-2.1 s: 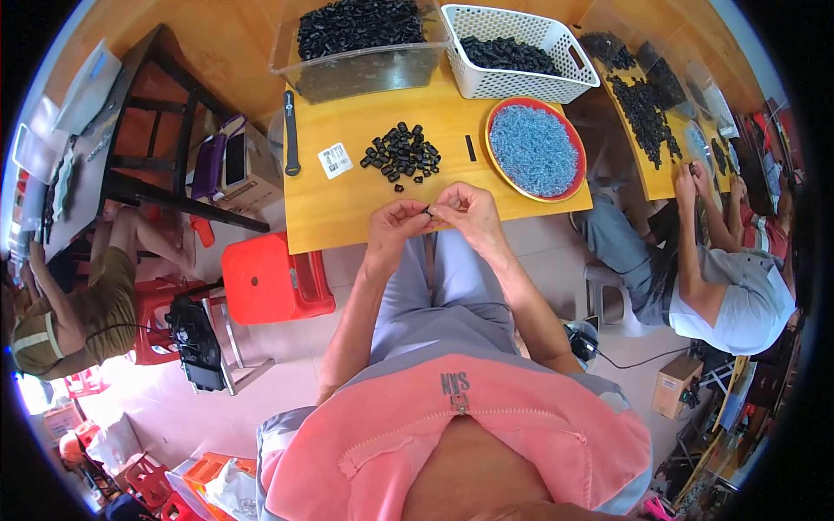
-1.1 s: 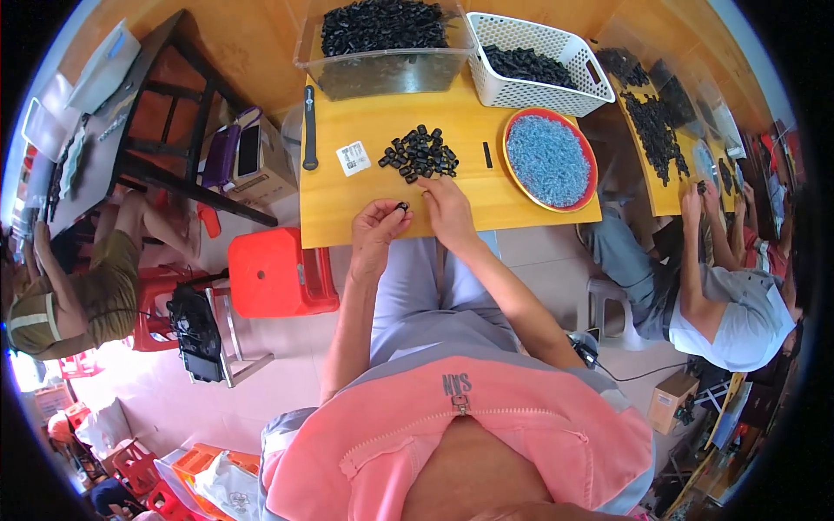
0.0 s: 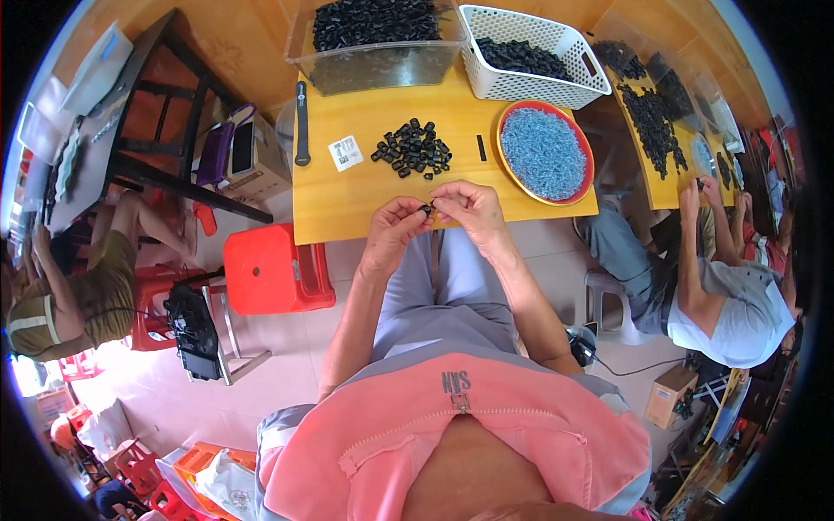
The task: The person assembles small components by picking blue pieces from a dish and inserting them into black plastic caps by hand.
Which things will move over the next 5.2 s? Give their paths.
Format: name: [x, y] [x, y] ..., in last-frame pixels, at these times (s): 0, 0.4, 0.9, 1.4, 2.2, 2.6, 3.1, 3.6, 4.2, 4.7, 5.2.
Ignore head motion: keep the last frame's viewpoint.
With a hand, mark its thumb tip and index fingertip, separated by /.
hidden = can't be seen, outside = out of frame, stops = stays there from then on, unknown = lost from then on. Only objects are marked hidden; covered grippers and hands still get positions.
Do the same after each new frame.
left hand: [421, 213]/[421, 206] [424, 214]/[424, 206] [429, 216]/[430, 209] [433, 216]/[433, 211] stops
right hand: [438, 202]/[434, 194] [439, 205]/[435, 198] [443, 211]/[440, 205] [445, 210]/[446, 209] [451, 208]/[449, 206] [450, 204]/[448, 201] [451, 205]/[449, 206] [449, 204]/[449, 204] [450, 204]/[446, 196] [454, 205]/[449, 200] [447, 210]/[447, 206]

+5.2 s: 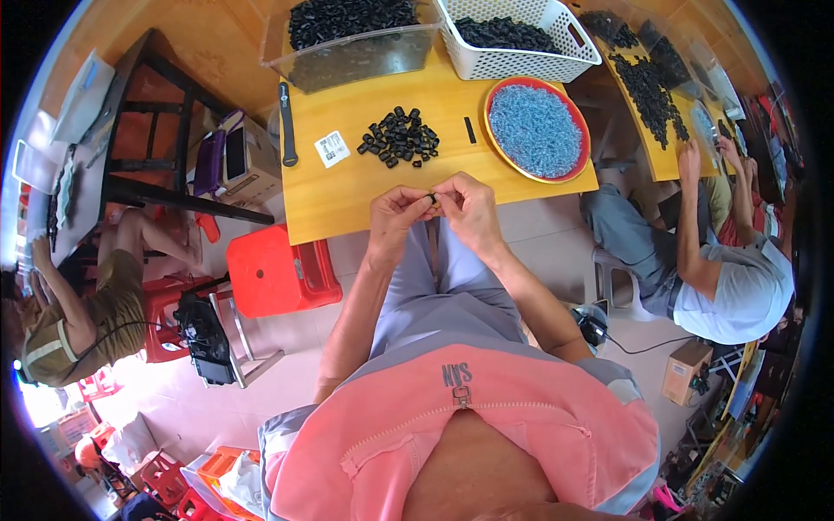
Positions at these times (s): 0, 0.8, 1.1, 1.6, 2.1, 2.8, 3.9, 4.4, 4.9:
black plastic cap: [431, 199] [429, 196] [429, 195] [428, 201] [472, 136] [540, 38] hidden hidden hidden
black plastic cap: [434, 198] [431, 195] [431, 195] [429, 201] [474, 137] [543, 41] hidden hidden hidden
small blue piece: hidden hidden hidden hidden hidden hidden hidden [561, 149] [559, 130]
right hand: [438, 196]/[438, 193] [440, 197]/[437, 193] [432, 207]/[431, 188] [434, 208]/[428, 187] [432, 208]/[426, 198] [526, 42]/[526, 27] [437, 202]/[433, 192] [563, 151]/[568, 143] [560, 137]/[559, 129]

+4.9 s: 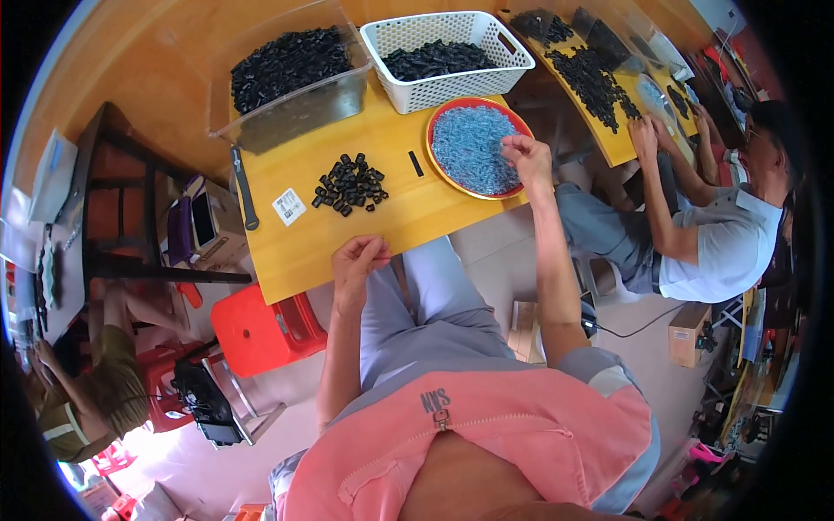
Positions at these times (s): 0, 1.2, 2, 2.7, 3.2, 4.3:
black plastic cap: [370, 207] [370, 207] [370, 207] [375, 208] [385, 230] [388, 237]
small blue piece: [504, 143] [382, 239] hidden hidden hidden hidden
right hand: [507, 149]/[504, 142] [387, 235]/[388, 235] [390, 236]/[388, 232] [382, 211]/[379, 203] [390, 231]/[386, 225] [393, 233]/[391, 233]

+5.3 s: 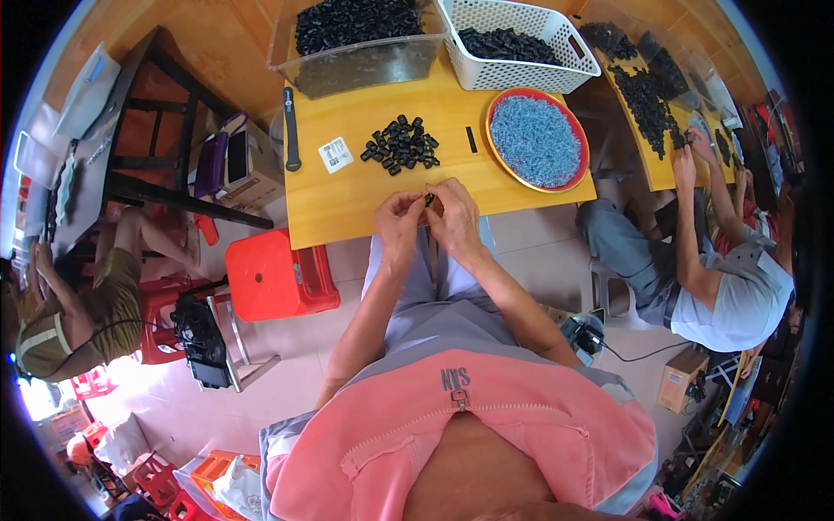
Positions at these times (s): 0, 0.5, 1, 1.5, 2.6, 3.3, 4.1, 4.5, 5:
black plastic cap: [427, 199] [426, 203] [528, 47] hidden hidden hidden hidden hidden hidden
black plastic cap: [430, 197] [429, 201] [531, 49] hidden hidden hidden hidden hidden hidden
black plastic cap: [395, 171] [395, 171] [395, 171] [395, 171] [394, 186] [393, 187] [393, 191] [402, 194] [413, 199]
small blue piece: hidden hidden hidden hidden [545, 133] [551, 124] [543, 128] [440, 183] [426, 194]
left hand: [421, 199]/[421, 198] [420, 199]/[421, 198] [418, 195]/[420, 197] [394, 184]/[393, 181] [387, 189]/[388, 186] [388, 189]/[389, 186] [383, 186]/[387, 183] [391, 189]/[397, 184] [417, 204]/[412, 189]
right hand: [435, 209]/[433, 191] [431, 209]/[430, 195] [520, 56]/[523, 41] [465, 174]/[462, 170] [550, 134]/[552, 128] [553, 127]/[552, 124] [542, 129]/[542, 128] [449, 183]/[446, 178] [434, 194]/[431, 190]

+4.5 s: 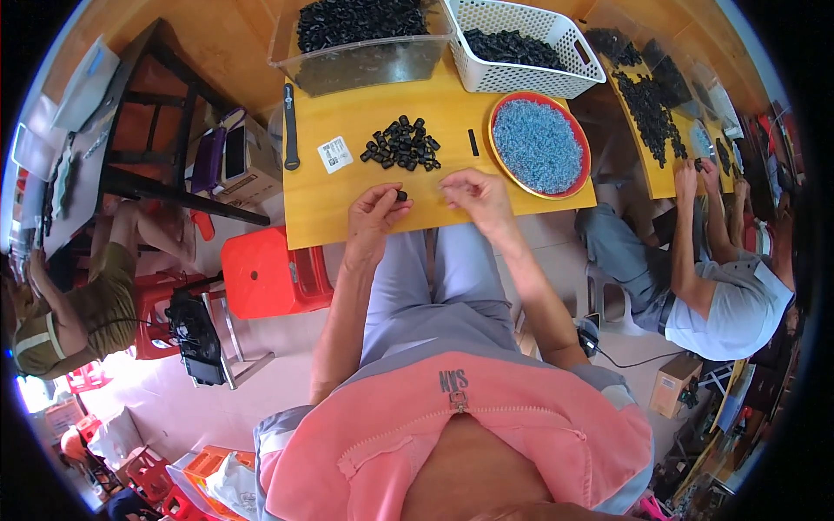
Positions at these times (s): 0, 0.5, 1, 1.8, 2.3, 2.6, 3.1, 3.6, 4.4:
black plastic cap: [401, 197] [413, 202] [424, 213] [412, 199] [414, 198] [418, 199] [423, 202] [427, 204] [432, 201]
black plastic cap: [437, 165] [437, 165] [437, 165] [437, 163] [453, 184] [436, 193] [428, 201] [431, 203] [435, 200]
small blue piece: [440, 186] [426, 198] [425, 210] hidden hidden hidden hidden hidden hidden
left hand: [391, 192]/[397, 186] [417, 208]/[411, 192] [426, 219]/[422, 210] [413, 205]/[409, 196] [411, 202]/[408, 193] [417, 205]/[414, 196] [419, 208]/[418, 197] [424, 208]/[424, 200] [428, 203]/[428, 202]
right hand: [450, 187]/[447, 182] [434, 198]/[431, 194] [431, 212]/[434, 209] [443, 164]/[443, 159] [456, 187]/[449, 180] [438, 196]/[431, 186] [436, 201]/[430, 190] [438, 201]/[434, 195] [437, 209]/[434, 195]

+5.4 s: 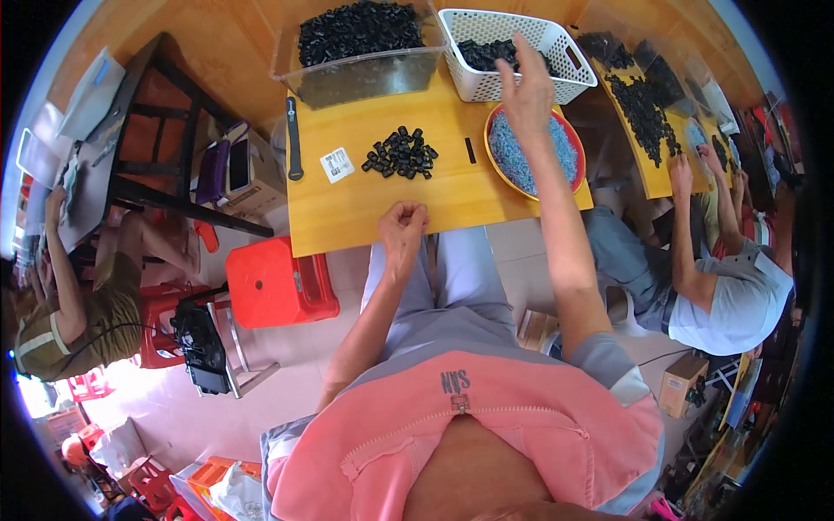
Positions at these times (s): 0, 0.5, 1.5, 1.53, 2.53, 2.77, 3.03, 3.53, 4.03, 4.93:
black plastic cap: [387, 173] [393, 181] [404, 198] [406, 197] [411, 201] [413, 197] [411, 197] [414, 198] stops
black plastic cap: [427, 176] [427, 176] [427, 176] [427, 176] [427, 176] [427, 176] [427, 176] [427, 176] [429, 172] [424, 194]
small blue piece: hidden hidden hidden hidden [535, 139] [456, 170] [415, 189] [414, 194] hidden hidden
left hand: [421, 206]/[422, 208] [396, 178]/[395, 175] [399, 193]/[394, 192] [403, 196]/[397, 196] [413, 203]/[407, 200] [411, 203]/[409, 193] [411, 204]/[408, 194] [414, 206]/[411, 199] [412, 203]/[408, 196] [414, 202]/[415, 194]
right hand: [503, 69]/[509, 52] [456, 184]/[454, 178] [532, 155]/[531, 146] [532, 156]/[532, 147] [538, 142]/[533, 138] [464, 173]/[460, 168] [421, 193]/[418, 186] [420, 197]/[419, 190] [433, 176]/[438, 172] [431, 195]/[427, 186]

